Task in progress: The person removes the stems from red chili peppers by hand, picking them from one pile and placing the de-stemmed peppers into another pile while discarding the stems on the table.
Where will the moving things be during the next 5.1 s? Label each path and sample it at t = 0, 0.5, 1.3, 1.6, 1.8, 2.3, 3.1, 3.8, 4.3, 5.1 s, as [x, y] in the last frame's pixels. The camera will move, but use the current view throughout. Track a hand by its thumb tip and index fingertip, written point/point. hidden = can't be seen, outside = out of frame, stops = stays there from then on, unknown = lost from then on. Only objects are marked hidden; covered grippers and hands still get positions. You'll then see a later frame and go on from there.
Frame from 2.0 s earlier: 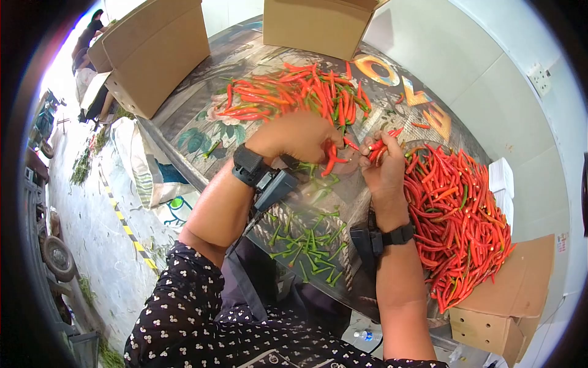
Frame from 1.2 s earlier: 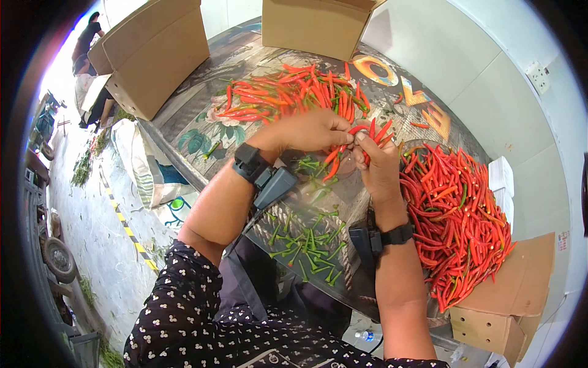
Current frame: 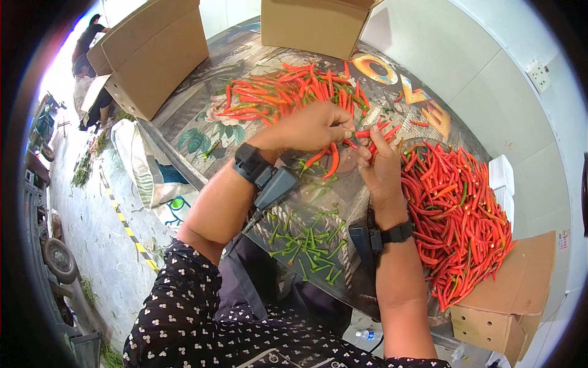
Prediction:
orange-red chili pepper: [316, 157] [316, 157] [350, 139] [364, 132] [364, 132] [364, 131] hidden hidden hidden hidden
curved red chili pepper: [335, 160] [335, 160] [335, 160] [335, 160] [335, 160] [335, 160] [337, 160] [365, 125] [361, 132] [374, 146]
left hand: [351, 135]/[342, 139] [340, 164]/[334, 156] [354, 139]/[347, 144] [346, 135]/[339, 139] [346, 133]/[339, 138] [348, 134]/[342, 137] [332, 154]/[343, 148] [352, 139]/[351, 143] [347, 131]/[337, 139] [334, 134]/[338, 131]
right hand: [372, 128]/[367, 132] [386, 129]/[381, 135] [362, 132]/[359, 132] [377, 128]/[377, 130] [378, 128]/[376, 130] [374, 128]/[368, 132] [383, 134]/[376, 128] [365, 136]/[365, 131] [374, 130]/[374, 128] [385, 133]/[382, 132]

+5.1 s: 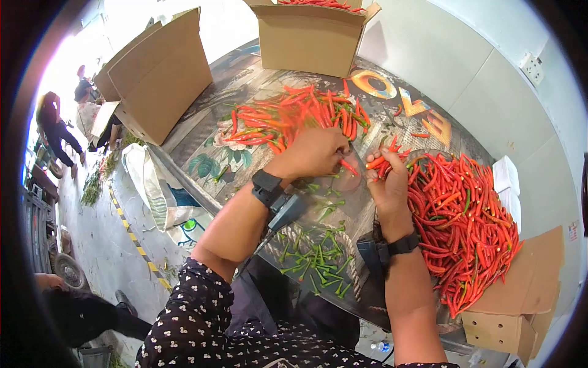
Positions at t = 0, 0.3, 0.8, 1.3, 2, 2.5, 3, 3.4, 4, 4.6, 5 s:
bunch of red chili peppers: [390, 160] [387, 159] [379, 157] [386, 157] [378, 158] [381, 160] [378, 159] [380, 156] [396, 149] hidden hidden
red chili pepper: [349, 167] [344, 169] [364, 141] [369, 147] [366, 154] hidden hidden hidden hidden hidden hidden
left hand: [337, 154]/[341, 151] [331, 164]/[338, 157] [350, 152]/[347, 149] [351, 161]/[346, 162] [353, 168]/[349, 168] [344, 165]/[339, 161] [348, 159]/[347, 153] [348, 156]/[351, 151] [324, 132]/[323, 132] stops
right hand: [385, 149]/[382, 148] [383, 148]/[382, 150] [369, 148]/[370, 147] [383, 145]/[380, 148] [377, 147]/[370, 151] [386, 145]/[382, 148] [376, 147]/[371, 149] [373, 148]/[366, 151] [385, 141]/[383, 146] [489, 187]/[494, 190] [363, 110]/[375, 99]

